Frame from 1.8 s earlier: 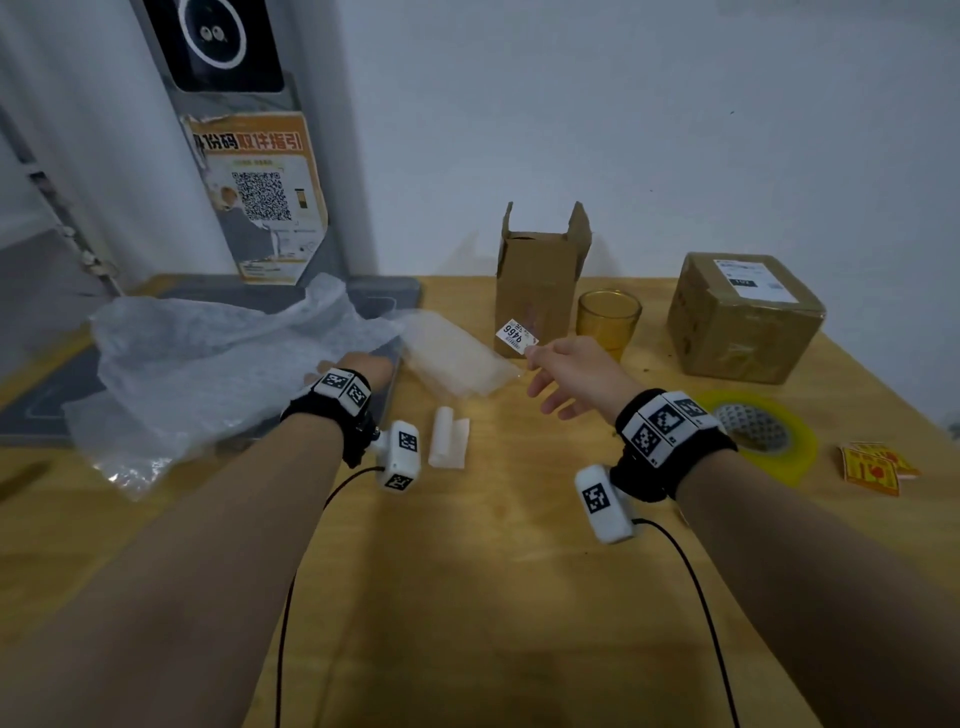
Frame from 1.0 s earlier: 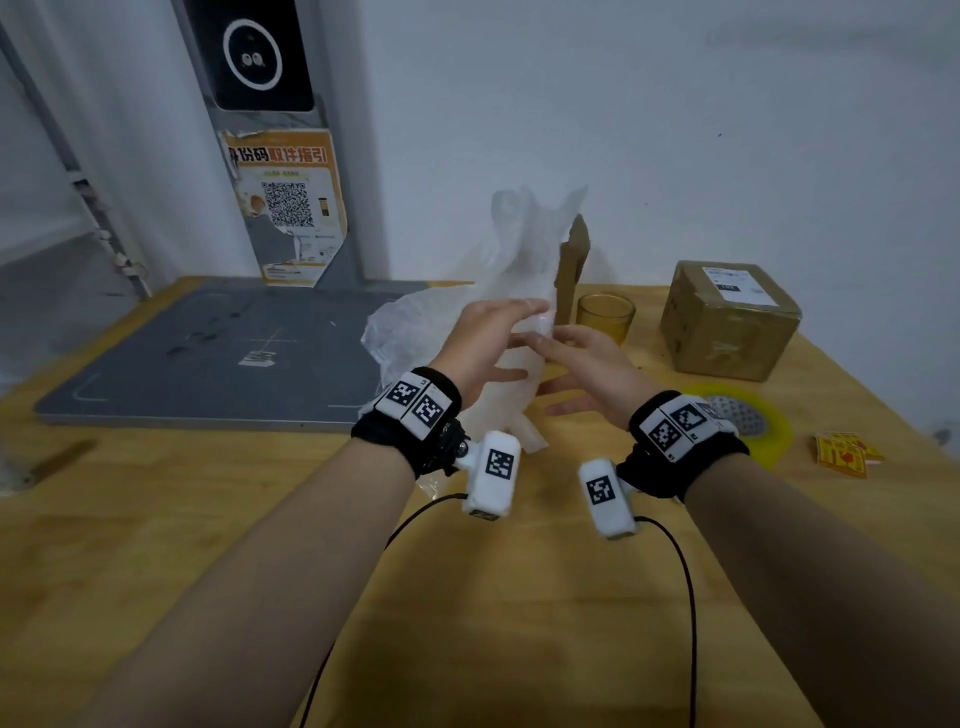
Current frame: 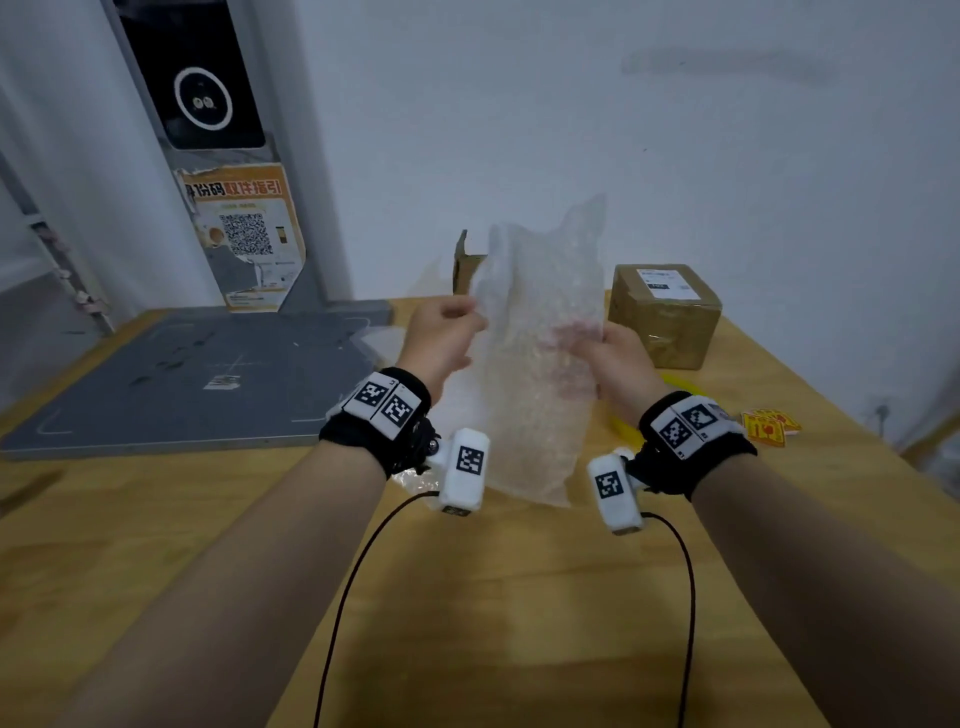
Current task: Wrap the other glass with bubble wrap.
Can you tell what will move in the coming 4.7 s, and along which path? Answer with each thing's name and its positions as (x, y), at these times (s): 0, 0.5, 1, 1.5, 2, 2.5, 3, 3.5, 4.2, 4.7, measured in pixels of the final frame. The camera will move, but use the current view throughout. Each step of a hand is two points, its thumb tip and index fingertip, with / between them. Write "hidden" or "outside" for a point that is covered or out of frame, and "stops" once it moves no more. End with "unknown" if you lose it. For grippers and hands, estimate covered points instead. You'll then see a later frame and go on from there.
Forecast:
bubble wrap sheet: (537, 357) (541, 354) (481, 420) (482, 412) (512, 447) (497, 463) (497, 457) (503, 472) (529, 468) (519, 471)
amber drinking glass: (544, 320) (544, 320) (544, 320) (573, 331) (518, 346) (497, 406) (498, 419) (501, 425) (518, 431) (503, 426)
left hand: (490, 315)/(479, 305) (439, 347)/(444, 354) (365, 413)/(366, 409) (373, 413)/(404, 398) (429, 438)/(423, 439) (431, 381)/(403, 379) (441, 364)/(441, 358) (473, 418)/(459, 411) (501, 438)/(486, 407) (500, 456)/(491, 398)
right hand: (557, 335)/(553, 334) (607, 356)/(599, 356) (580, 324)/(564, 315) (582, 325)/(580, 329) (553, 331)/(551, 338) (532, 391)/(532, 396) (527, 403)/(527, 413) (529, 408)/(530, 416) (538, 325)/(528, 336) (528, 457)/(506, 406)

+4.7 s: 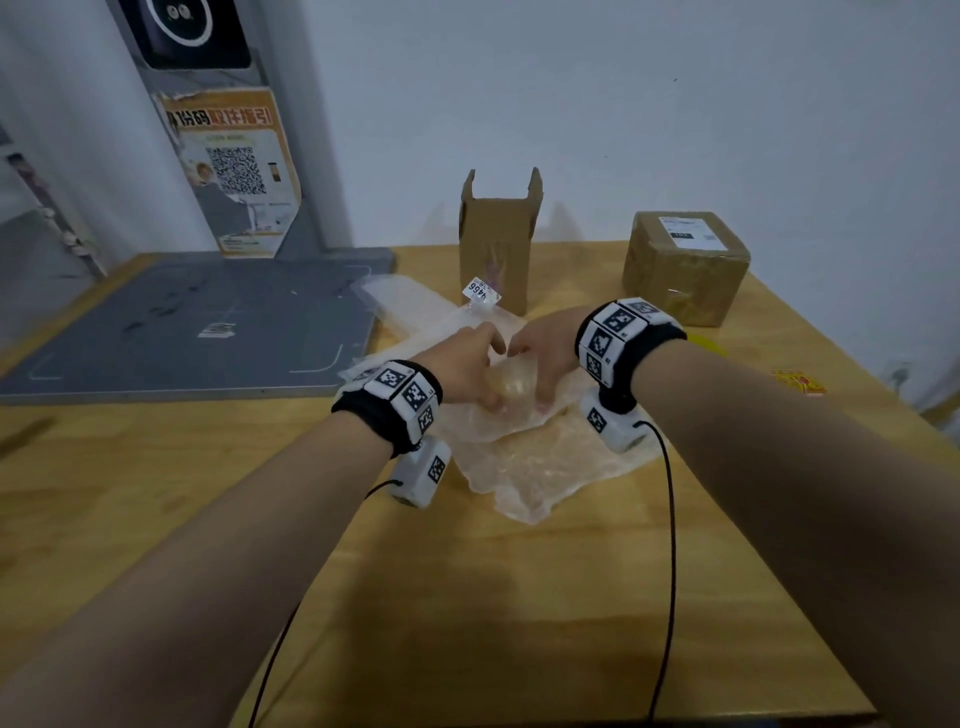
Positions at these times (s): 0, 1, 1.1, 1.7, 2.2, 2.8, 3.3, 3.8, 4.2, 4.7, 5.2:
bubble wrap sheet: (525, 428) (533, 439) (535, 441) (534, 446) (531, 449) (533, 450) (533, 449) (534, 453) (583, 451) (563, 398) (558, 359)
amber drinking glass: (510, 381) (534, 416) (536, 419) (540, 431) (532, 444) (530, 447) (532, 448) (535, 450) (563, 442) (547, 391) (531, 369)
left hand: (506, 412)/(498, 352) (514, 433)/(510, 382) (518, 444)/(508, 386) (534, 455)/(521, 371) (508, 461)/(481, 420) (475, 456)/(487, 464) (523, 424)/(509, 430) (532, 425)/(510, 415) (561, 479)/(538, 433) (555, 440)/(542, 396) (544, 406)/(532, 388)
right hand: (536, 414)/(514, 360) (554, 464)/(539, 387) (552, 464)/(539, 388) (547, 476)/(552, 409) (556, 477)/(570, 412) (564, 489)/(563, 408) (567, 485)/(566, 409) (571, 489)/(568, 412) (563, 425)/(561, 365) (619, 338)/(621, 338) (610, 343)/(600, 336)

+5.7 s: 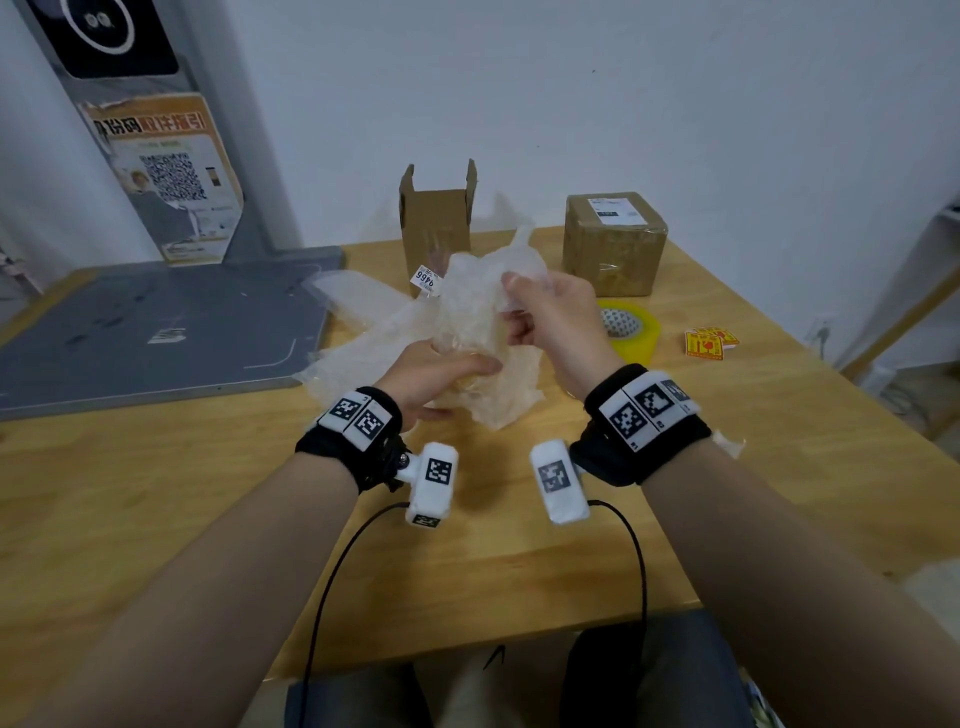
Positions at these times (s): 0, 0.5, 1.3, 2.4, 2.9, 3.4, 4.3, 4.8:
bubble wrap sheet: (483, 330) (468, 302) (484, 306) (505, 297) (505, 345) (492, 363) (491, 389) (484, 341)
amber drinking glass: (473, 342) (453, 325) (485, 341) (503, 328) (500, 342) (480, 346) (475, 352) (473, 331)
left hand: (500, 365)/(483, 356) (481, 337)/(461, 329) (506, 358)/(505, 348) (506, 336)/(497, 302) (506, 379)/(487, 306) (494, 363)/(466, 306) (510, 365)/(478, 311) (485, 327)/(452, 286)
right hand: (508, 279)/(506, 297) (506, 289)/(521, 291) (484, 332)/(518, 297) (490, 310)/(547, 280) (493, 269)/(550, 233) (499, 285)/(515, 232) (470, 289)/(475, 304) (509, 298)/(500, 284)

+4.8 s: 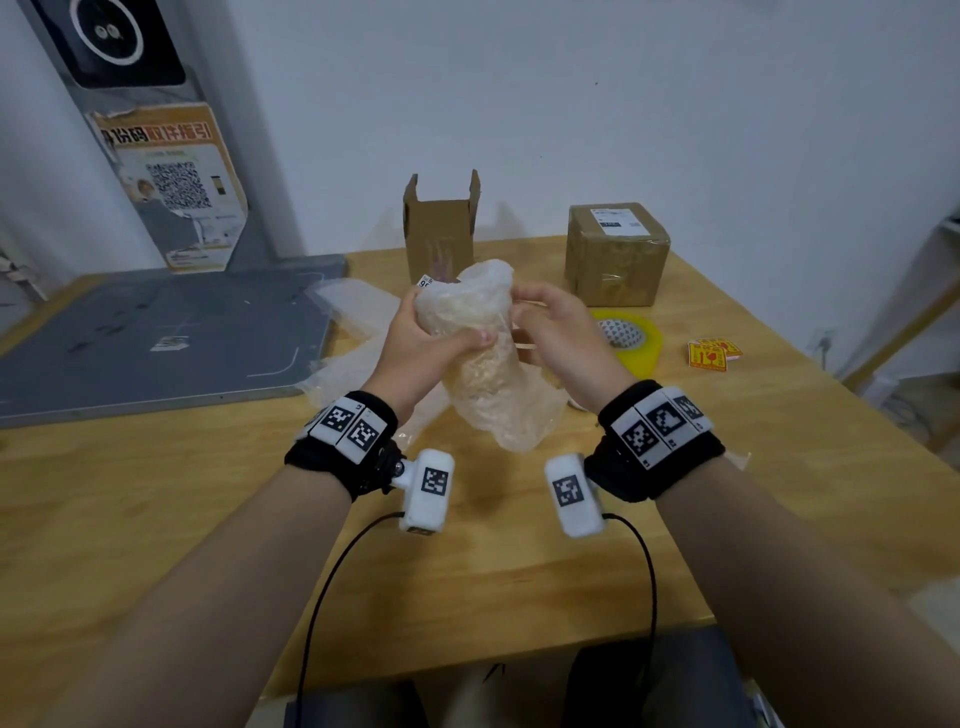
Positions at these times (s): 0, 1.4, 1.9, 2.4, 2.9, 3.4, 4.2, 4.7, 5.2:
bubble wrap sheet: (487, 353) (454, 338) (439, 340) (437, 329) (456, 345) (498, 369) stops
amber drinking glass: (477, 342) (442, 338) (431, 343) (437, 336) (461, 351) (501, 379) (490, 366) (484, 372) (488, 376)
left hand: (490, 338)/(456, 297) (469, 306)/(417, 303) (444, 300)/(401, 317) (428, 297)/(449, 327) (449, 311)/(463, 342) (493, 348)/(532, 376) (462, 364)/(474, 373) (494, 347)/(483, 320) (496, 352)/(490, 322)
right hand: (513, 310)/(504, 295) (474, 312)/(486, 292) (470, 361)/(498, 295) (490, 352)/(517, 316) (501, 362)/(518, 335) (495, 362)/(498, 331) (501, 335)/(505, 315) (511, 359)/(526, 354) (498, 370)/(504, 381)

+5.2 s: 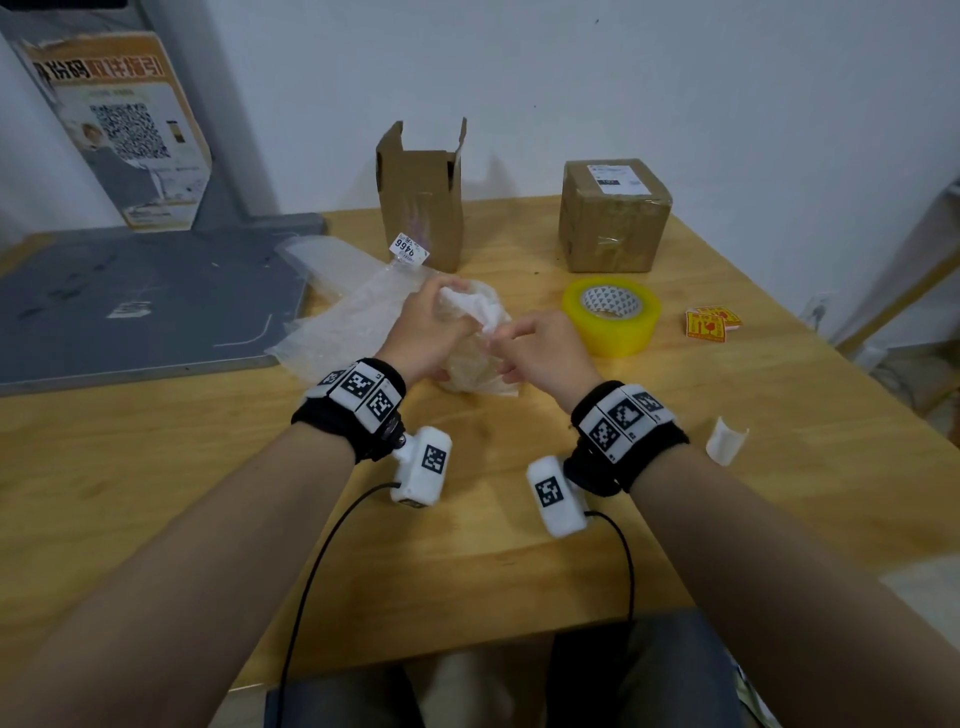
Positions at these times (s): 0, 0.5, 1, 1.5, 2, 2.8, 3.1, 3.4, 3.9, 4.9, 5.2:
bubble wrap sheet: (477, 342) (498, 330) (490, 340) (494, 346) (494, 344) (482, 334) stops
amber drinking glass: (473, 348) (479, 315) (483, 318) (482, 332) (480, 330) (479, 317) stops
yellow packing tape roll: (612, 312) (612, 312) (612, 312) (612, 312) (607, 305) (619, 249) (627, 280) (640, 306) (675, 401) (633, 455) (654, 387)
left hand: (482, 321)/(476, 288) (456, 299)/(464, 258) (492, 307)/(497, 266) (466, 305)/(510, 320) (498, 285)/(510, 309) (530, 164)/(533, 162) (517, 181)/(509, 174) (508, 205)/(512, 240) (543, 232)/(523, 248) (466, 216)/(494, 229) (446, 196)/(460, 211)
right hand: (485, 340)/(491, 353) (609, 237)/(582, 284) (508, 325)/(521, 341) (561, 281)/(582, 295) (598, 337)/(597, 284) (571, 241)/(610, 166) (571, 258)/(609, 184) (568, 275)/(607, 196) (585, 289)/(623, 225) (568, 309)/(591, 304) (581, 275)/(607, 285)

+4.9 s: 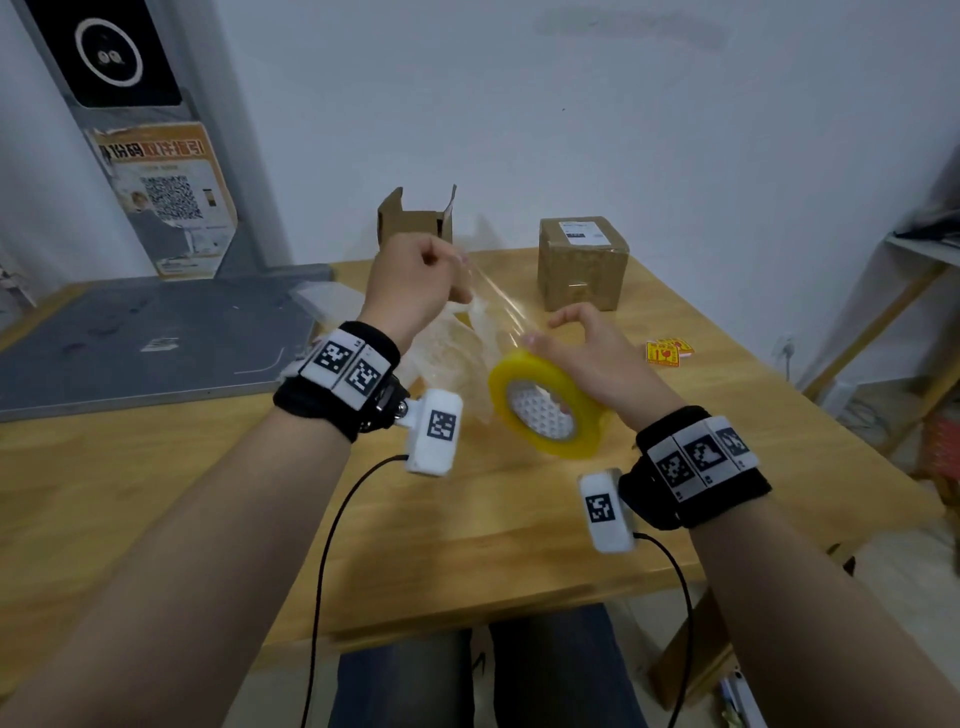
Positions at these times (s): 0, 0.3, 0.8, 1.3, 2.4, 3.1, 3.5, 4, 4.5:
yellow packing tape roll: (546, 404) (562, 361) (532, 324) (540, 343) (375, 384) (415, 393) (398, 370) (402, 370) (417, 353)
left hand: (446, 259)/(467, 268) (432, 245)/(442, 255) (439, 263)/(449, 280) (446, 257)/(453, 270) (367, 248)/(367, 262) (414, 255)/(417, 267) (420, 255)/(422, 268) (421, 255)/(426, 266) (455, 254)/(455, 267)
right hand: (525, 328)/(546, 326) (536, 303)/(560, 312) (526, 281)/(544, 297) (542, 299)/(555, 316) (384, 386)/(408, 370) (461, 348)/(494, 325) (446, 346)/(468, 298) (475, 347)/(454, 343) (471, 345)/(460, 345)

